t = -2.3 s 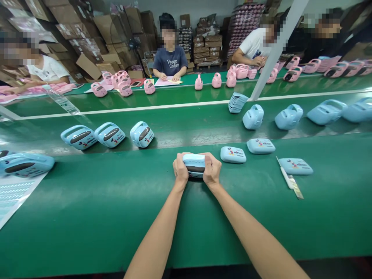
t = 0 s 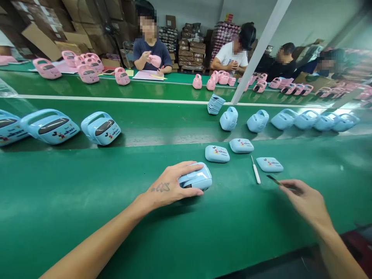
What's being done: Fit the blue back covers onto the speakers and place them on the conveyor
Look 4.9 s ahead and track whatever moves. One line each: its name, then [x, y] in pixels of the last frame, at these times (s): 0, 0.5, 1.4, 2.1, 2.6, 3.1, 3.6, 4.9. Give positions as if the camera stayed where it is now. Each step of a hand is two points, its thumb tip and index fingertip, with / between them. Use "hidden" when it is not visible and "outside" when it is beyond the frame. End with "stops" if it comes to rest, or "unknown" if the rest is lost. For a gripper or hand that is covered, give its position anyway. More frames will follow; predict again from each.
blue speaker with handle: [196, 177] [200, 176] [207, 176] [210, 174] [213, 174] [214, 172] [215, 172] [222, 170]
small blade with yellowish grip: [276, 181] [226, 204] [237, 185] [230, 180] [235, 183] [244, 170] [242, 174] [256, 160]
left hand: [203, 192]/[204, 166] [206, 192]/[208, 168] [215, 192]/[217, 169] [221, 190]/[222, 168] [223, 187]/[225, 171] [225, 187]/[224, 168] [225, 186]/[225, 167] [230, 183]/[228, 165]
right hand: [279, 186]/[279, 185] [236, 202]/[233, 209] [222, 186]/[222, 187] [220, 182]/[218, 186] [225, 181]/[221, 188] [229, 175]/[231, 182] [229, 177]/[230, 183] [247, 171]/[248, 164]

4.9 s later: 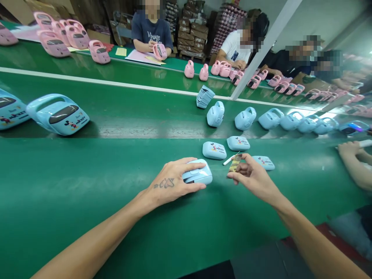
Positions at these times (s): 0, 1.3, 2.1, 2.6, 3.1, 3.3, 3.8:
blue speaker with handle: [198, 173] [196, 174] [196, 175] [141, 111] [143, 107] stops
small blade with yellowish grip: [235, 164] [241, 176] stops
blue speaker with handle: [215, 115] [215, 115] [215, 115] [215, 115] [209, 115] [203, 118] [176, 147]
left hand: [205, 187]/[206, 167] [200, 182]/[196, 158] [194, 190]/[189, 166] [150, 117]/[133, 112] [148, 146]/[138, 136] [172, 154]/[164, 136] [179, 163]/[171, 139]
right hand: [225, 174]/[228, 166] [212, 156]/[192, 158] [221, 160]/[206, 158] [237, 170]/[232, 164] [207, 112]/[208, 108] [202, 116]/[200, 108] [206, 96]/[206, 98]

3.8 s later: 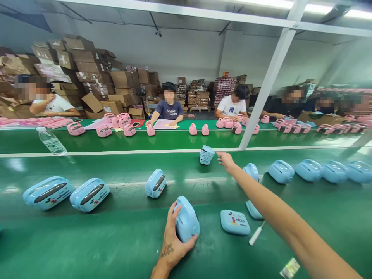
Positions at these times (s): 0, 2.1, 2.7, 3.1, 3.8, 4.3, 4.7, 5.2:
blue speaker with handle: [186, 219] [135, 250] stops
stack of blue covers: [206, 155] [220, 222] [222, 228] [224, 229] [229, 224] [226, 226] [224, 219] [226, 231]
left hand: [191, 236]/[181, 206] [147, 266]/[115, 235] [155, 239]/[155, 217] [218, 235]/[226, 242] [230, 248]/[238, 257] [240, 257]/[237, 250] [229, 232]/[233, 238] [228, 241]/[229, 239]
right hand: [213, 154]/[214, 154] [221, 226]/[214, 213] [223, 232]/[215, 215] [223, 233]/[214, 213] [221, 233]/[220, 216] [230, 235]/[221, 213] [225, 221]/[215, 219] [231, 226]/[219, 220]

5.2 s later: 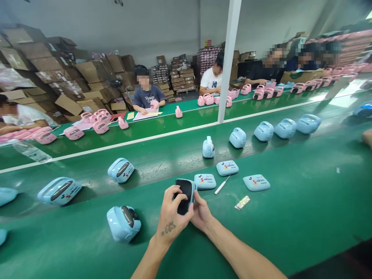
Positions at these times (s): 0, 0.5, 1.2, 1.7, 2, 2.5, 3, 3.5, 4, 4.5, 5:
blue speaker with handle: [124, 223] [124, 223] [124, 223] [124, 223] [124, 223] [121, 228] [114, 233] [114, 233] [114, 233] [119, 230] [135, 230]
stack of blue covers: [185, 195] [175, 182] [174, 189] [174, 190] [173, 191] [173, 190] [174, 191] [174, 194] [170, 194] stops
blue Mickey cover: hidden hidden [176, 182] [176, 183] [176, 185] [175, 184] [176, 184] [176, 184] [180, 171] [192, 195] [149, 226]
left hand: [188, 202]/[188, 200] [179, 191]/[172, 190] [179, 198]/[173, 176] [169, 203]/[161, 188] [123, 246]/[108, 245] [130, 234]/[105, 220] [125, 238]/[90, 236] [177, 197]/[172, 176] [174, 199]/[164, 177] [128, 239]/[104, 222] [116, 228]/[133, 217]
right hand: [193, 191]/[187, 189] [181, 189]/[175, 172] [179, 197]/[170, 174] [179, 194]/[171, 178] [182, 193]/[169, 183] [181, 191]/[173, 182] [181, 194]/[172, 180] [180, 193]/[172, 182] [182, 176]/[177, 167] [199, 192]/[187, 191] [149, 244]/[148, 213]

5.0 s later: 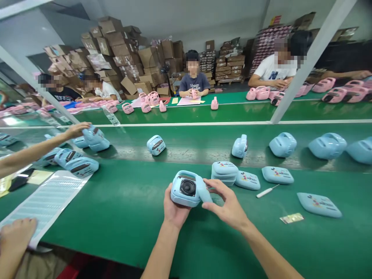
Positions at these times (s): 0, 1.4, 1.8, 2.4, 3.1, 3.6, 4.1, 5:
blue speaker with handle: [186, 190] [201, 199] [202, 201] [204, 208] [204, 209] [202, 200] [204, 208] [180, 153]
blue Mickey cover: [203, 191] [197, 201] [198, 204] [211, 208] [212, 209] [203, 201] [205, 218] [184, 157]
left hand: [173, 183]/[184, 180] [178, 192]/[199, 188] [181, 199]/[199, 190] [206, 206]/[198, 187] [209, 204]/[199, 189] [199, 197]/[192, 185] [205, 223]/[199, 196] [185, 161]/[175, 156]
right hand: [203, 203]/[203, 180] [205, 225]/[203, 195] [208, 225]/[210, 195] [210, 239]/[205, 195] [211, 238]/[206, 197] [213, 216]/[213, 182] [213, 213]/[206, 194] [243, 162]/[238, 153]

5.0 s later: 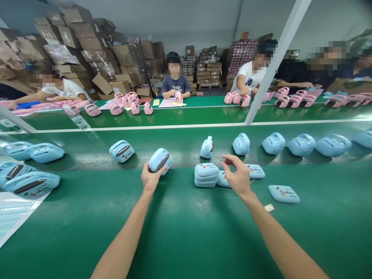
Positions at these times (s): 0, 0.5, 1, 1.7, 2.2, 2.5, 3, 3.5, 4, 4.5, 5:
blue speaker with handle: [160, 161] [149, 155] stops
blue Mickey cover: [165, 164] [153, 157] stops
blue speaker with handle: [207, 148] [202, 147] [173, 185] [170, 204] [168, 212] [170, 211] [177, 215] [178, 219] [176, 229] [172, 235] [172, 232]
blue Mickey cover: [206, 170] [206, 170] [206, 170] [188, 188] [185, 203] [185, 204] [181, 211] [183, 216] [191, 220] [191, 223] [189, 222]
left hand: [166, 168]/[155, 164] [155, 159]/[144, 155] [149, 186]/[168, 167] [172, 202]/[163, 188] [176, 205]/[169, 189] [179, 207]/[172, 190] [172, 204]/[180, 199] [175, 215]/[181, 191] [179, 221]/[181, 194] [184, 221]/[180, 198] [184, 216]/[179, 200]
right hand: [222, 165]/[218, 157] [208, 143]/[203, 143] [188, 164]/[185, 156] [187, 197]/[185, 180] [184, 218]/[182, 193] [184, 224]/[182, 196] [187, 243]/[179, 195] [191, 251]/[186, 196] [189, 255]/[180, 212] [192, 252]/[182, 212] [186, 258]/[180, 209]

